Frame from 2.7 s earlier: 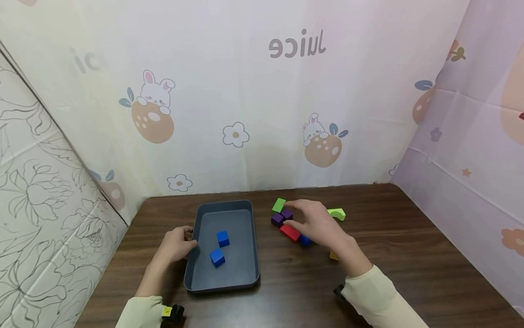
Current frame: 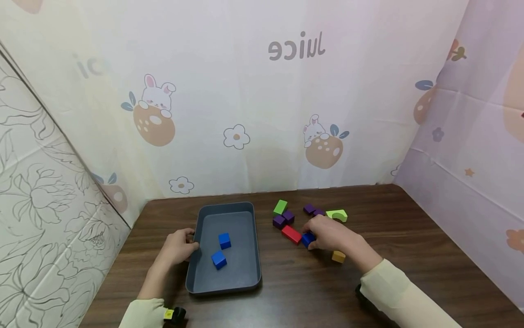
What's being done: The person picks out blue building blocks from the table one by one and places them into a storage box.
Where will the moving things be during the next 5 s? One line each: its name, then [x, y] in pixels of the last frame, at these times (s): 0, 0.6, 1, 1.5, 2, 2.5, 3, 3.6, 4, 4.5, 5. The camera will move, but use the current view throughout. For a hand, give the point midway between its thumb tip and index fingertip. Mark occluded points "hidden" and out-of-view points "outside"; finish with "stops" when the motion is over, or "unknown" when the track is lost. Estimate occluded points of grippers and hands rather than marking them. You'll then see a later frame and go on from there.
blue cube block: [308, 240] [307, 240] [307, 239] [306, 239] [306, 235] [299, 232] [289, 229] [272, 225] [262, 227] [254, 234] [245, 236]
right hand: [313, 244] [313, 246] [313, 245] [312, 245] [311, 241] [304, 237] [292, 234] [277, 232] [267, 235] [260, 241] [251, 243]

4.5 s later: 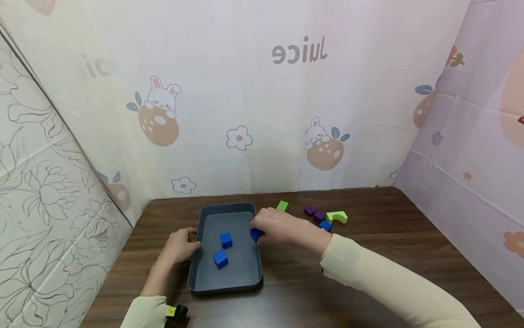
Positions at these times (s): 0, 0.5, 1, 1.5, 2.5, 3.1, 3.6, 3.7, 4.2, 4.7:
blue cube block: [256, 233] [248, 235] [240, 240] [237, 244] [232, 251] stops
right hand: [262, 240] [253, 242] [246, 246] [242, 249] [237, 256] [237, 258] [238, 261] [238, 261] [240, 255] [246, 249]

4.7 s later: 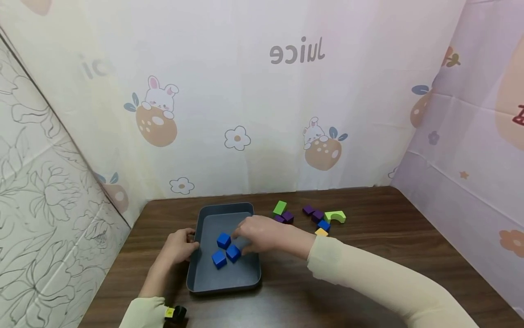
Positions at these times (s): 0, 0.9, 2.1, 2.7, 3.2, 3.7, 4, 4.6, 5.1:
right hand: [244, 249] [257, 241] [280, 234] [285, 232] [298, 220] [313, 212] [322, 212] [335, 217] [335, 222]

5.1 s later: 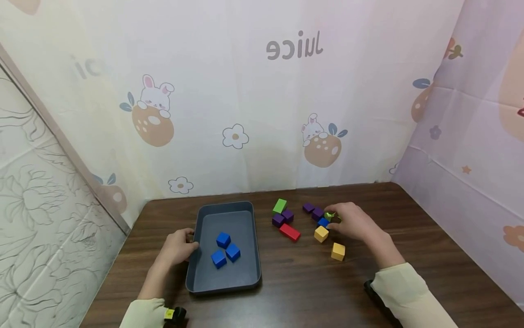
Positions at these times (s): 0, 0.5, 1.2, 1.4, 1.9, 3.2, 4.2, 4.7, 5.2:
blue cube block: [323, 223] [325, 224] [324, 223] [324, 223] [324, 224] [333, 227] [335, 227] [336, 222] [332, 219]
right hand: [335, 220] [336, 226] [333, 228] [331, 227] [332, 228] [339, 232] [343, 232] [343, 227] [340, 224]

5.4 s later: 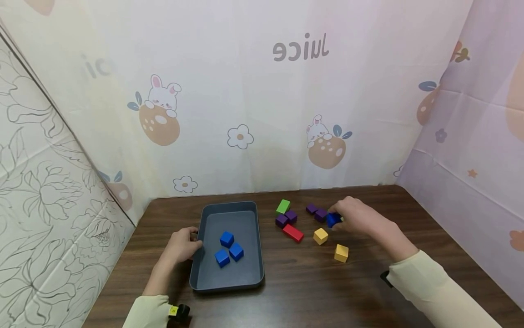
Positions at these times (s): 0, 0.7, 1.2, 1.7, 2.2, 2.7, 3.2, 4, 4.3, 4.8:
blue cube block: [333, 220] [323, 218] [310, 218] [294, 218] [284, 218] [276, 220] [266, 224] [254, 232] [252, 237] [251, 241]
right hand: [340, 225] [330, 224] [317, 225] [300, 224] [291, 224] [281, 226] [272, 230] [260, 238] [258, 243] [256, 247]

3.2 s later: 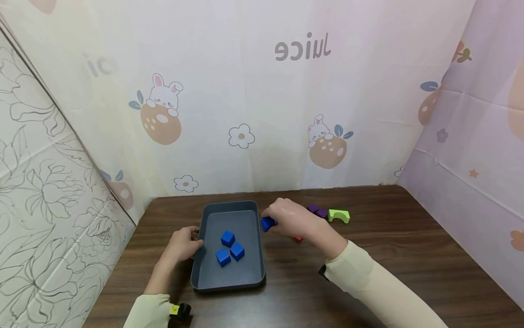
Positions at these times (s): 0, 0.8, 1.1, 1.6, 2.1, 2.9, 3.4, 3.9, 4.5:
blue cube block: [268, 223] [255, 232] [253, 237] [252, 240] [250, 243] [246, 246] stops
right hand: [273, 230] [261, 238] [260, 242] [257, 247] [255, 249] stops

